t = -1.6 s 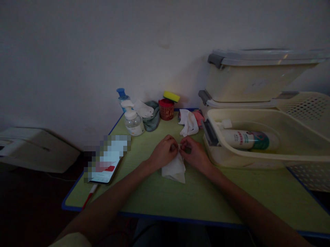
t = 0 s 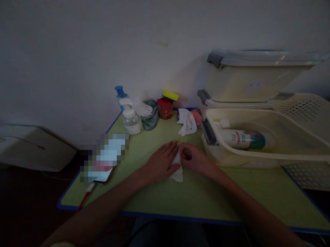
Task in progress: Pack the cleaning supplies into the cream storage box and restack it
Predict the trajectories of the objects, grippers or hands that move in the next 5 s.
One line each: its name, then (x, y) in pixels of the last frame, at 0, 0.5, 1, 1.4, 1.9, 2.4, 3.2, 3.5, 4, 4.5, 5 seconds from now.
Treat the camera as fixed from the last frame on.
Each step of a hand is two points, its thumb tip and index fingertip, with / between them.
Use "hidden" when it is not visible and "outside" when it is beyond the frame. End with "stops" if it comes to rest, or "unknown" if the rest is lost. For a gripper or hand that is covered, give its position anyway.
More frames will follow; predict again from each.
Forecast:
white paper tissue: (177, 166) (176, 165) (176, 163) (176, 160) (173, 155) (173, 159) (172, 160) (172, 160) (172, 158) stops
left hand: (179, 165)/(180, 147) (179, 165)/(180, 147) (176, 166)/(180, 147) (178, 161)/(180, 147) (169, 178)/(175, 153) (168, 162)/(172, 165) (169, 168)/(171, 170) (170, 167)/(167, 172) (170, 153)/(164, 161) (169, 150)/(163, 159) (168, 149)/(165, 156)
right hand: (184, 160)/(182, 156) (186, 177)/(181, 172) (181, 172)/(179, 173) (182, 166)/(181, 169) (182, 161)/(179, 162) (183, 174)/(176, 163) (182, 166)/(176, 168) (180, 164)/(180, 168) (177, 155)/(179, 155) (178, 152)/(183, 159) (178, 151)/(179, 147)

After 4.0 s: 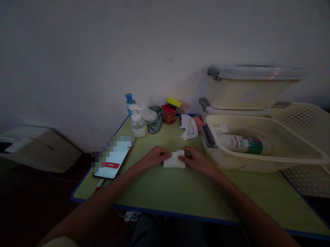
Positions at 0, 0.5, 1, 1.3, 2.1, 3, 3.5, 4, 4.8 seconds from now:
left hand: (172, 155)/(167, 162) (172, 152)/(166, 161) (171, 151)/(168, 158) (170, 151)/(169, 158) (168, 153)/(170, 152) (172, 156)/(172, 158) (173, 162)/(174, 157) (171, 155)/(173, 157) (177, 165)/(175, 163)
right hand: (179, 157)/(181, 158) (180, 155)/(184, 161) (180, 154)/(181, 150) (180, 153)/(180, 148) (179, 153)/(178, 151) (178, 166)/(176, 160) (178, 158)/(175, 156) (177, 156)/(176, 155) (179, 149)/(183, 155)

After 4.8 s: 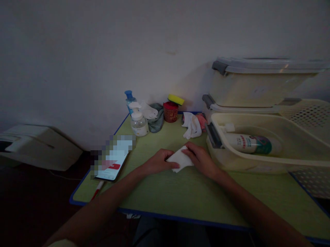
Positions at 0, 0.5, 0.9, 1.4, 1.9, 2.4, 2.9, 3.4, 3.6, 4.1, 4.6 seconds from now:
white paper tissue: (180, 158) (183, 159) (180, 156) (182, 154) (183, 153) (182, 155) (182, 160) (181, 163) (182, 163) (181, 150) (182, 154)
left hand: (180, 166)/(178, 163) (191, 166)/(192, 168) (189, 160)/(189, 159) (189, 160)/(187, 162) (187, 153)/(186, 161) (189, 155)/(181, 163) (192, 159)/(183, 167) (192, 162)/(181, 170) (191, 162)/(181, 171) (187, 151)/(183, 158) (186, 165)/(193, 161)
right hand: (182, 149)/(186, 155) (183, 150)/(187, 157) (180, 151)/(184, 154) (183, 149)/(186, 152) (183, 148)/(186, 152) (181, 152)/(185, 155) (178, 153)/(182, 160) (180, 156)/(182, 164) (180, 156)/(183, 165) (179, 149)/(184, 152) (185, 147)/(189, 151)

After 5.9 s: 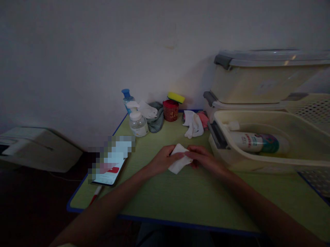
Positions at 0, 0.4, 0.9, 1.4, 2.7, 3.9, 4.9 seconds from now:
left hand: (186, 153)/(183, 156) (190, 163)/(186, 155) (179, 171)/(181, 165) (178, 165)/(176, 154) (179, 171)/(178, 164) (177, 161)/(176, 164) (179, 160)/(179, 150)
right hand: (184, 152)/(188, 157) (187, 149)/(187, 146) (188, 166)/(181, 159) (186, 162)/(183, 164) (188, 166)/(186, 168) (184, 158)/(186, 161) (183, 157)/(185, 156)

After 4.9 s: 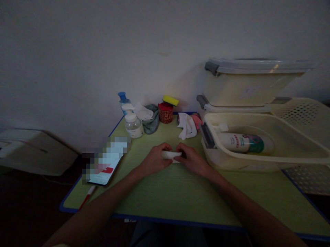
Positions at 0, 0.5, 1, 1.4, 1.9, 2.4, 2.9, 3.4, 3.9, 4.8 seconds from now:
white paper tissue: (172, 156) (171, 158) (169, 158) (173, 164) (179, 152) (180, 152) (180, 153) (179, 156) (181, 172) (267, 132)
left hand: (172, 160)/(172, 151) (174, 160)/(171, 158) (175, 156)/(174, 156) (177, 157)/(180, 164) (179, 159)/(177, 162) (181, 159)/(179, 164) (182, 159)/(181, 167) (182, 167)/(181, 171) (177, 172)/(178, 168) (249, 166)/(221, 156)
right hand: (176, 157)/(177, 156) (174, 157)/(176, 155) (179, 165)/(173, 148) (180, 158)/(175, 154) (180, 144)/(181, 143) (182, 143)/(182, 144) (183, 142)/(182, 145) (178, 147)/(180, 150) (179, 176)/(174, 173) (271, 119)/(268, 122)

